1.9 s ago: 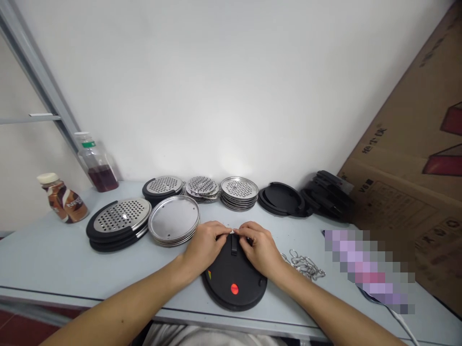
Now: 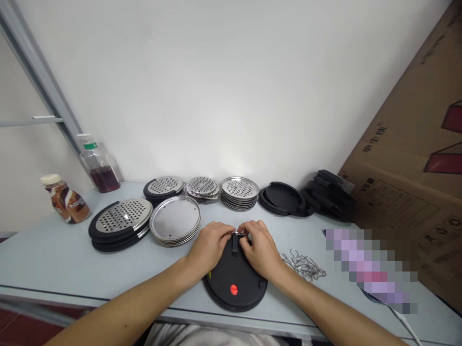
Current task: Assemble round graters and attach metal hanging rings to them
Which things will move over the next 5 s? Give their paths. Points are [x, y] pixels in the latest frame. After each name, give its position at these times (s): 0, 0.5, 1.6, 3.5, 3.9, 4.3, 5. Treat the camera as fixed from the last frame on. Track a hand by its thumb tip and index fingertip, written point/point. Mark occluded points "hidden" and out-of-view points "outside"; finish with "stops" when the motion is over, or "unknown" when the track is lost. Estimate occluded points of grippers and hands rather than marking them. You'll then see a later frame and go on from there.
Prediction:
round grater with black holder: [235, 274] [235, 274] [239, 249] [121, 194] [122, 207] [121, 208] [120, 210]
metal hanging ring: [237, 233] [237, 231] [254, 224] hidden hidden hidden hidden
left hand: [229, 234]/[239, 232] [229, 234]/[238, 229] [236, 283]/[251, 241] [111, 190]/[116, 189] [113, 197]/[117, 199] unknown
right hand: [247, 238]/[239, 235] [249, 234]/[241, 231] [259, 221]/[254, 220] [243, 226]/[246, 233] [244, 227]/[242, 232] [243, 228]/[242, 232] [240, 248]/[239, 223]

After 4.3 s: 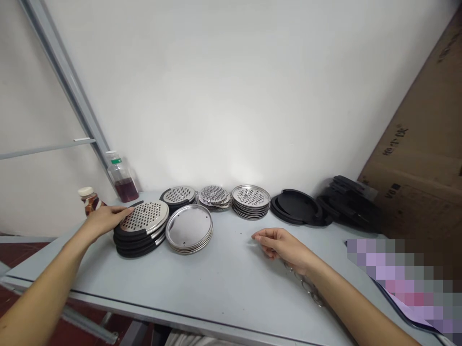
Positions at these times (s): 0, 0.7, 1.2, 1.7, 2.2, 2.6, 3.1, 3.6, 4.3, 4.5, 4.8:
round silver metal tray: [189, 226] [189, 221] [188, 222] [219, 224] [250, 260] [250, 261] [251, 262] [252, 263] [254, 263] [250, 262] [250, 261]
right hand: [256, 237]/[255, 242] [253, 258]/[251, 233] [254, 258]/[252, 234] [265, 242]/[259, 235] [266, 239]/[261, 238] [265, 247]/[259, 235] [282, 291]/[259, 234] stops

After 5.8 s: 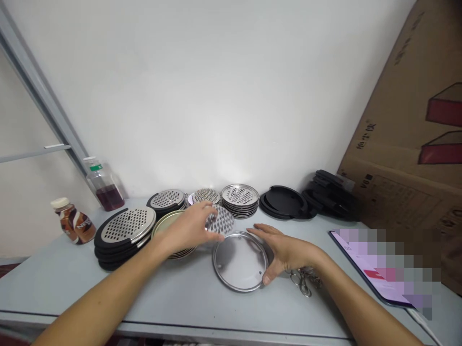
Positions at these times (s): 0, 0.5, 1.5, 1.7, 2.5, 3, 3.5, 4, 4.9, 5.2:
toothed metal insert disc: [219, 221] [236, 257] [243, 259] [244, 260] [237, 258] [241, 260] stops
left hand: [223, 237]/[219, 213] [241, 289]/[236, 253] [247, 285]/[239, 258] [249, 285]/[242, 252] [225, 241]/[235, 236] [236, 260]/[239, 244] [233, 299]/[239, 245] [234, 301]/[241, 249] [239, 292]/[245, 248] [239, 292]/[245, 252]

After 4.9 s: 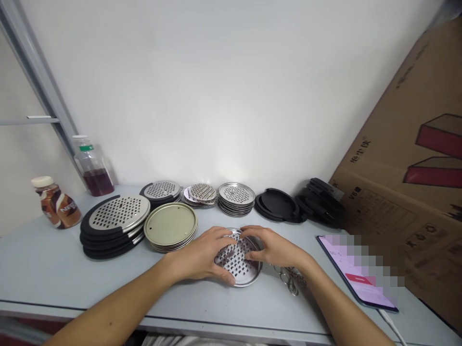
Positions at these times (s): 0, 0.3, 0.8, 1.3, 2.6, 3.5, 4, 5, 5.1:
round silver metal tray: [238, 259] [238, 258] [236, 259] [236, 258] [238, 268] [238, 268] [237, 263] stops
perforated silver metal lid: [236, 193] [236, 193] [239, 194] [239, 194] [238, 244] [237, 253] [237, 256] stops
left hand: [233, 287]/[241, 245] [233, 287]/[240, 249] [234, 206]/[237, 201] [232, 203]/[233, 204] [224, 257]/[219, 228] [227, 255]/[222, 240] [229, 291]/[223, 237] [229, 292]/[232, 243] [229, 292]/[233, 246]
right hand: [248, 257]/[240, 239] [249, 257]/[240, 239] [249, 252]/[241, 238] [249, 251]/[241, 236] [263, 254]/[251, 225] [250, 240]/[248, 238] [253, 251]/[248, 237] [260, 283]/[247, 235] [260, 282]/[246, 235]

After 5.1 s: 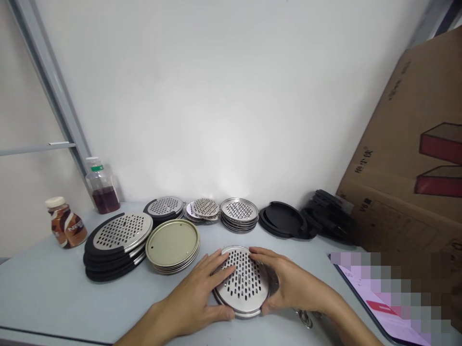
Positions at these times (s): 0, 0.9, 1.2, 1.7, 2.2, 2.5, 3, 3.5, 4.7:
round black plastic holder: [284, 216] [284, 216] [284, 216] [282, 217] [308, 208] [284, 235] [250, 226] [254, 230] [251, 238]
left hand: [232, 323]/[236, 267] [234, 323]/[238, 271] [231, 325]/[237, 270] [231, 323]/[237, 270] [227, 319]/[235, 270] [228, 325]/[233, 271] [241, 248]/[242, 249] [223, 246]/[233, 244] [234, 247]/[229, 217]
right hand: [267, 311]/[250, 254] [265, 300]/[250, 251] [295, 223]/[296, 222] [301, 218]/[303, 217] [330, 209]/[330, 198] [301, 227]/[289, 215] [270, 228]/[267, 214] [273, 234]/[270, 218] [278, 228]/[268, 212]

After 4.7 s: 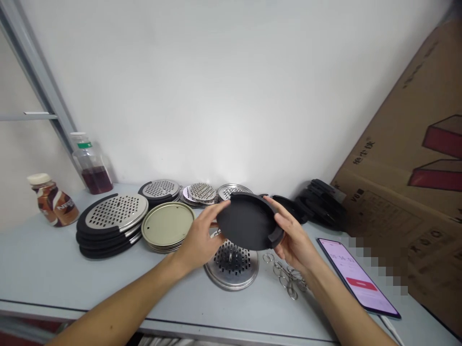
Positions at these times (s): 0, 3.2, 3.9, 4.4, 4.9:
round black plastic holder: [250, 221] [335, 294] [316, 314] [302, 311] [299, 313]
metal hanging ring: hidden hidden [327, 269] [311, 264] [307, 264]
left hand: [232, 230]/[228, 201] [357, 276]/[345, 251] [332, 298]/[312, 271] [316, 277]/[298, 270] [309, 279]/[293, 272]

